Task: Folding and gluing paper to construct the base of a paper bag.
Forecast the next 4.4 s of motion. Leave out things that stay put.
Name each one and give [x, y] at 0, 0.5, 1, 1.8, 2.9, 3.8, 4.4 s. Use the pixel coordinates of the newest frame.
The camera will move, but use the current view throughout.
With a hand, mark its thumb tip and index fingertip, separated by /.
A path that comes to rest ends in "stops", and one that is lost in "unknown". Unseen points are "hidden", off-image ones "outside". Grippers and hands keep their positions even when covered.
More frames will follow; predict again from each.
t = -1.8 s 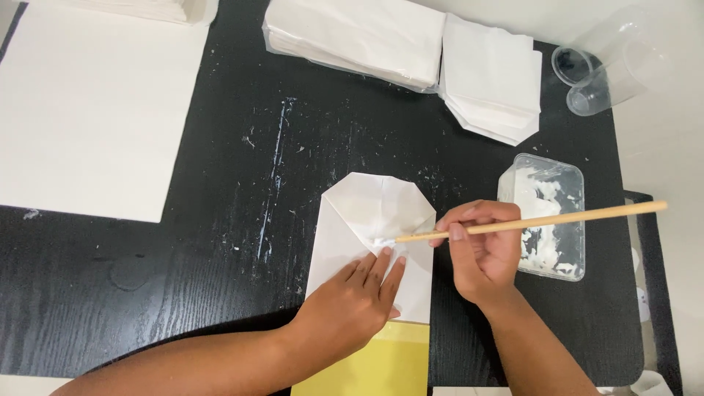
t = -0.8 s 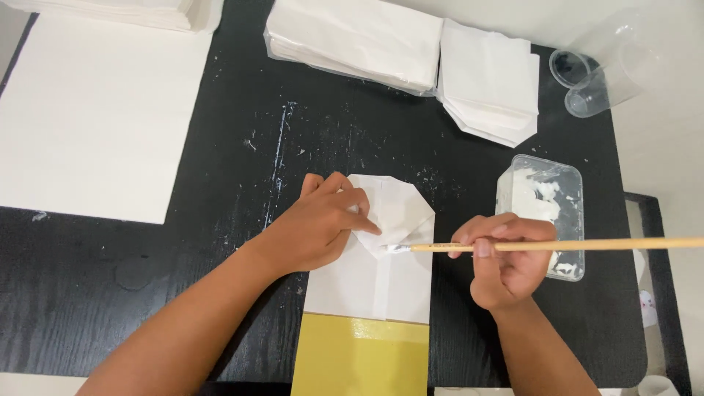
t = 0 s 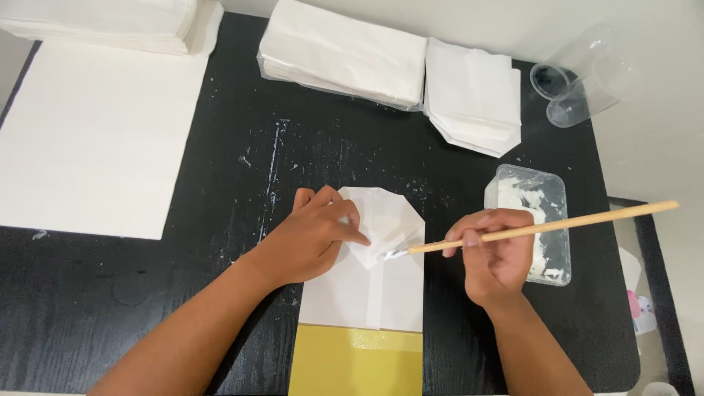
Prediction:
wooden glue brush: [532, 229] [507, 229] [541, 230] [483, 253] [512, 239] [649, 207] [582, 186]
left hand: [332, 234]/[363, 248] [333, 234]/[364, 248] [333, 235]/[363, 248] [325, 222]/[363, 227] [328, 232]/[363, 248] [337, 247]/[375, 232] [354, 259]/[377, 232]
right hand: [472, 233]/[481, 225] [446, 235]/[454, 228] [475, 227]/[484, 220] [425, 248]/[432, 247] [450, 240]/[459, 232] [647, 190]/[693, 156] [560, 184]/[587, 180]

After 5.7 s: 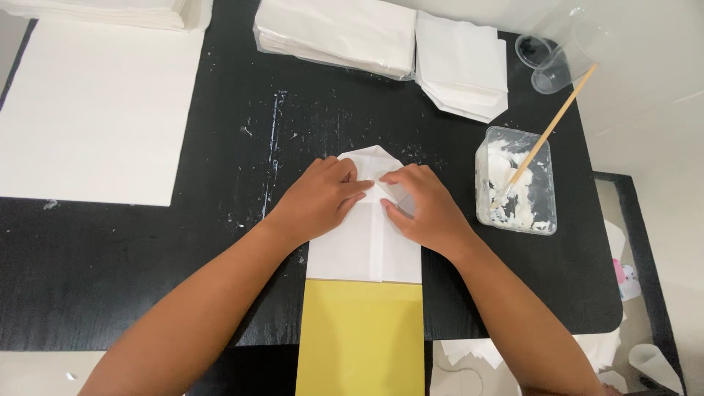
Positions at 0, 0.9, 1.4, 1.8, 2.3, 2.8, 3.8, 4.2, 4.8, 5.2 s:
left hand: [362, 195]/[367, 188] [342, 216]/[342, 207] [356, 226]/[350, 198] [354, 219]/[350, 198] [353, 215]/[345, 200] [358, 211]/[355, 186] [361, 210]/[360, 196] [349, 210]/[352, 195] [347, 213]/[345, 204] [371, 220]/[368, 188]
right hand: [386, 203]/[382, 183] [385, 205]/[377, 192] [394, 208]/[385, 203] [385, 209]/[375, 196] [392, 203]/[387, 203] [381, 207]/[376, 186] [386, 196]/[374, 192] [392, 194]/[375, 185] [385, 204]/[388, 206] [393, 196]/[389, 194]

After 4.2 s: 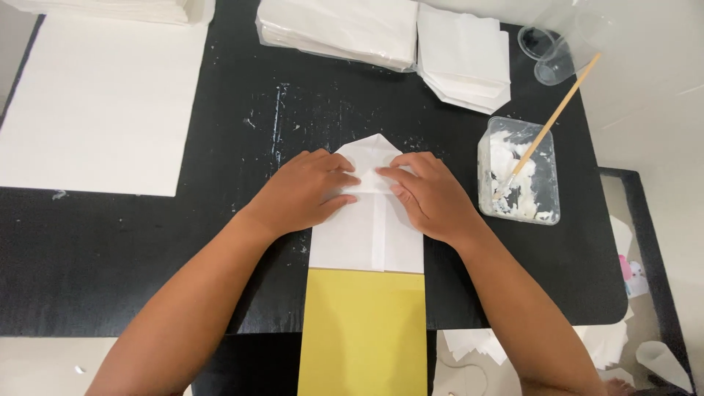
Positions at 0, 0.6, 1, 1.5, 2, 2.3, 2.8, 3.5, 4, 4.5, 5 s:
wooden glue brush: [549, 124] [549, 124] [549, 124] [549, 124] [549, 124] [555, 129] [663, 113] [683, 122] [682, 119] [668, 129] [670, 129]
left hand: [353, 200]/[355, 185] [350, 203]/[348, 194] [374, 210]/[371, 179] [367, 204]/[361, 191] [376, 208]/[378, 183] [370, 212]/[371, 195] [370, 211]/[375, 194] [370, 212]/[375, 194] [369, 212]/[376, 194] [364, 197]/[354, 195] [354, 196]/[344, 170]
right hand: [395, 184]/[378, 176] [388, 194]/[391, 197] [396, 186]/[392, 185] [394, 196]/[401, 202] [602, 123]/[596, 138] [540, 131]/[545, 129] [629, 126]/[620, 128] [614, 136]/[616, 132] [601, 143]/[603, 134] [605, 145]/[614, 124] [601, 137]/[615, 120]

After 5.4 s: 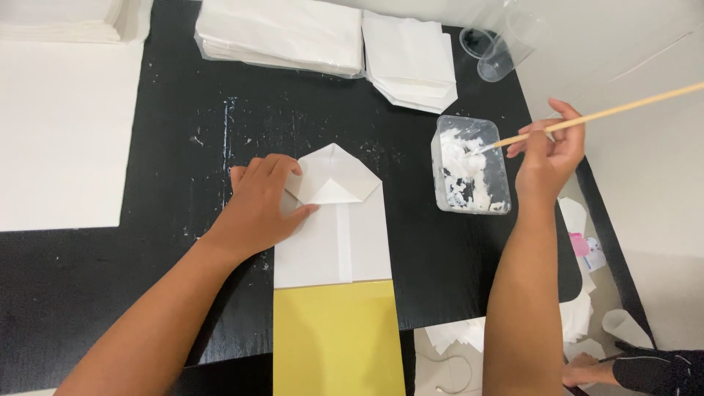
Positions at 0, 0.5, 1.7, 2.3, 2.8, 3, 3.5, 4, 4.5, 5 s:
wooden glue brush: [588, 119] [587, 113] [582, 126] [567, 132] [536, 144] [450, 142] [412, 141] [398, 148] [405, 153] [418, 147]
left hand: [311, 209]/[299, 179] [322, 218]/[326, 193] [323, 217]/[326, 197] [318, 212]/[311, 165] [350, 226]/[349, 181] [351, 224]/[344, 176] stops
right hand: [538, 129]/[548, 103] [529, 127]/[541, 108] [550, 123]/[562, 124] [555, 125]/[566, 122] [552, 139]/[577, 125] [443, 130]/[465, 123] [361, 149]/[373, 139] [348, 154]/[356, 145] [356, 153]/[365, 144] [365, 147]/[374, 137]

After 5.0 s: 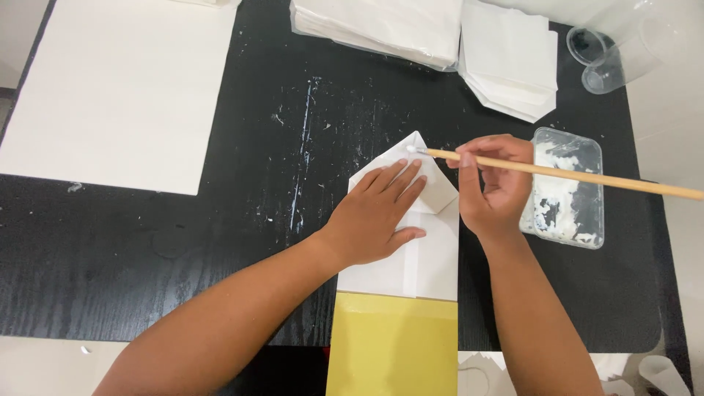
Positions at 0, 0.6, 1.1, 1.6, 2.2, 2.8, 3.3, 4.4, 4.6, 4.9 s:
wooden glue brush: [559, 173] [522, 169] [552, 156] [543, 178] [537, 175] [568, 183] [557, 182] [550, 181] [547, 185] [539, 183]
right hand: [467, 155]/[481, 146] [438, 160]/[450, 153] [470, 141]/[484, 134] [463, 158]/[475, 147] [467, 151]/[474, 142] [487, 151]/[505, 139] [474, 156]/[491, 143] [476, 157]/[482, 145] [473, 165]/[474, 155] [470, 162]/[468, 152]

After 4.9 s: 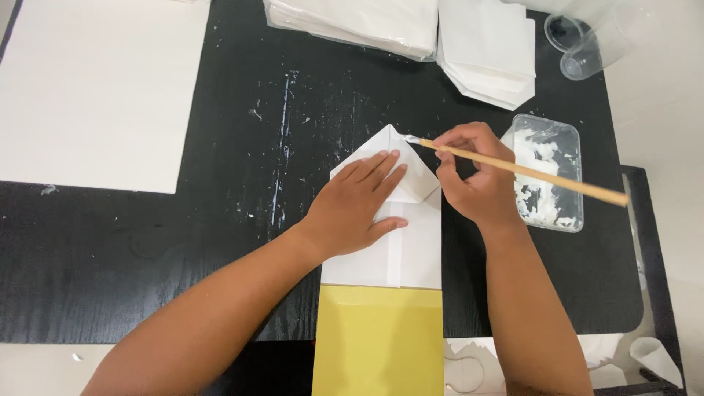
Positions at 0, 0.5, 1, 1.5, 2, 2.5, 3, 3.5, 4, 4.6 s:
wooden glue brush: [515, 168] [531, 160] [556, 157] [544, 159] [529, 165] [531, 158] [568, 138] [654, 136] [597, 124] [581, 129]
left hand: [408, 224]/[404, 169] [408, 224]/[404, 170] [408, 224]/[405, 170] [408, 224]/[404, 169] [408, 224]/[405, 170] [407, 224]/[405, 170] [407, 224]/[405, 170] [405, 222]/[405, 168] [395, 191]/[389, 152] [384, 183]/[365, 132]
right hand: [447, 151]/[445, 140] [455, 150]/[459, 137] [466, 151]/[474, 134] [460, 146]/[468, 135] [455, 147]/[464, 133] [454, 151]/[462, 135] [483, 151]/[492, 125] [656, 126]/[703, 100] [555, 142]/[619, 117] [409, 165]/[426, 132]

